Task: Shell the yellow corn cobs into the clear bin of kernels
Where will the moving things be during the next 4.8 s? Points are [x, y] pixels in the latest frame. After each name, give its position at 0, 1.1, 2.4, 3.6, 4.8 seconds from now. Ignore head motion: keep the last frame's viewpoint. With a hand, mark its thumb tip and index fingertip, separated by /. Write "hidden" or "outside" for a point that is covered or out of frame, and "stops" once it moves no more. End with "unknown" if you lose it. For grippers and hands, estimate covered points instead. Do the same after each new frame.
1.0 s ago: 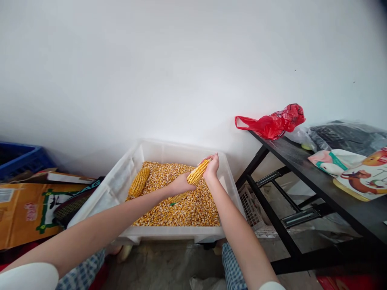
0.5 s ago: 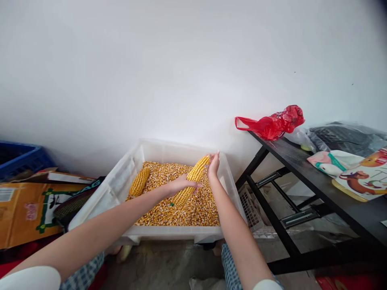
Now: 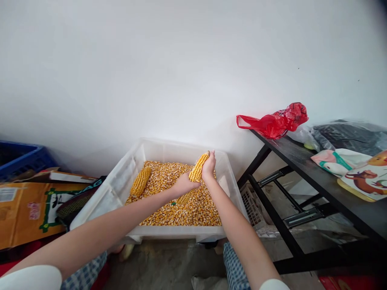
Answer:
partly shelled yellow corn cob: [194, 174] [194, 177] [190, 175] [193, 174] [187, 177]
left hand: [199, 185]/[200, 180] [202, 186]/[200, 182] [193, 182]/[193, 173] [195, 182]/[195, 173] [195, 181]/[200, 172]

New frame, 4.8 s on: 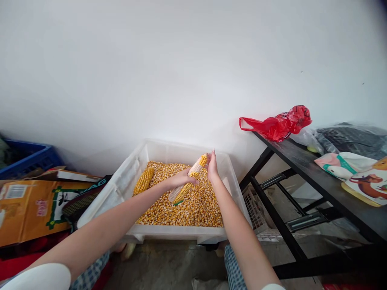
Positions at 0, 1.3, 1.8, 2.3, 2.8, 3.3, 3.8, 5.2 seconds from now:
partly shelled yellow corn cob: [189, 178] [185, 182] [186, 186] [184, 187] [184, 188] [185, 187] stops
left hand: [197, 182]/[202, 173] [196, 167]/[199, 169] [194, 165]/[199, 167] [195, 164]/[197, 162] [194, 165]/[199, 170] [193, 162]/[199, 169] [193, 160]/[202, 165] [195, 161]/[201, 163]
right hand: [214, 151]/[204, 156] [199, 157]/[197, 151] [199, 158]/[196, 153] [196, 160]/[194, 157] [194, 162]/[191, 158] [194, 157]/[190, 159] [198, 155]/[194, 157] [199, 155]/[195, 156]

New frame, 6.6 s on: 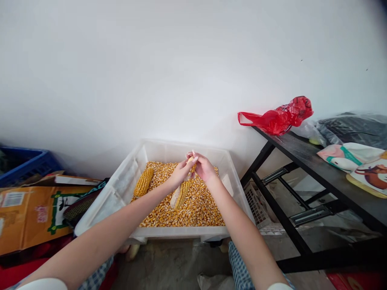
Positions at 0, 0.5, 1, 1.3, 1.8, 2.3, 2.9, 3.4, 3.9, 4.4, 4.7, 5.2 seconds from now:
partly shelled yellow corn cob: [184, 184] [183, 185] [176, 171] [177, 173] [176, 172] [179, 173] [178, 172] [178, 174] [177, 172] stops
left hand: [197, 160]/[199, 164] [196, 160]/[199, 162] [171, 143]/[178, 150] [177, 146]/[175, 150] [170, 144]/[178, 150] [174, 146]/[179, 152] [170, 144]/[178, 148] [171, 143]/[176, 149] [168, 141]/[175, 145] [163, 142]/[176, 145] [177, 145]/[176, 148] [177, 146]/[177, 147]
right hand: [195, 154]/[192, 154] [194, 154]/[191, 155] [180, 169]/[174, 166] [169, 180]/[169, 170] [171, 177]/[169, 170] [173, 173]/[170, 168] [171, 174]/[171, 169] [170, 178]/[170, 170] [170, 177]/[174, 168] [169, 176]/[171, 170] [170, 176]/[170, 167] [170, 175]/[170, 165]

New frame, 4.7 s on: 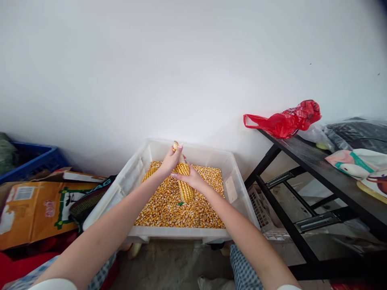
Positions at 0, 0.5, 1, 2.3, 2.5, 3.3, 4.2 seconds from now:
right hand: [175, 176]/[176, 167] [176, 175]/[176, 165] [177, 176]/[186, 168] [179, 176]/[181, 167] [179, 176]/[185, 167] [178, 178]/[188, 169] [178, 177]/[184, 168]

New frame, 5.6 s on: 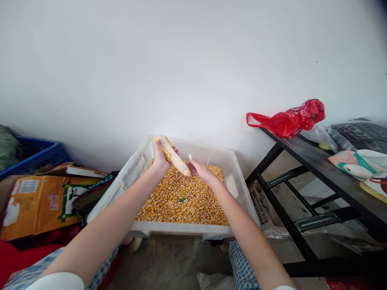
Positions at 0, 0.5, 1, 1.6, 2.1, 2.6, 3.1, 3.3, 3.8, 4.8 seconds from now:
partly shelled yellow corn cob: [172, 156] [188, 171] [197, 169] [192, 164] [200, 169] [194, 158] [193, 161] [194, 161] [193, 163] [196, 164]
left hand: [158, 141]/[171, 143] [197, 154]/[198, 155] [204, 164]/[198, 154] [199, 168]/[198, 162] [206, 183]/[200, 183] [203, 169]/[198, 171] [199, 171]/[197, 171] [200, 173]/[197, 173] [199, 175]/[195, 175] [201, 177]/[197, 177]
right hand: [192, 156]/[182, 167] [205, 149]/[201, 147] [219, 148]/[212, 147] [214, 147]/[208, 145] [219, 148]/[214, 147] [197, 156]/[201, 143] [197, 157]/[200, 145] [198, 153]/[200, 144] [198, 155]/[199, 147] [206, 151]/[200, 149]

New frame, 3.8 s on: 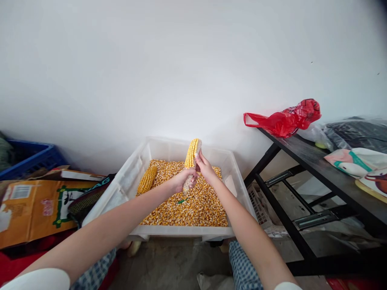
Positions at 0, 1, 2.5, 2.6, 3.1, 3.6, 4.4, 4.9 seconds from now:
partly shelled yellow corn cob: [191, 164] [194, 165] [197, 172] stops
left hand: [197, 176]/[193, 176] [200, 178]/[195, 179] [201, 185]/[198, 184] stops
right hand: [196, 156]/[197, 148] [204, 152]/[198, 150] [208, 153]/[203, 159] [209, 154]/[203, 156] [209, 156]/[208, 153] [215, 150]/[208, 157] [216, 151]/[209, 153] [218, 149]/[212, 154]

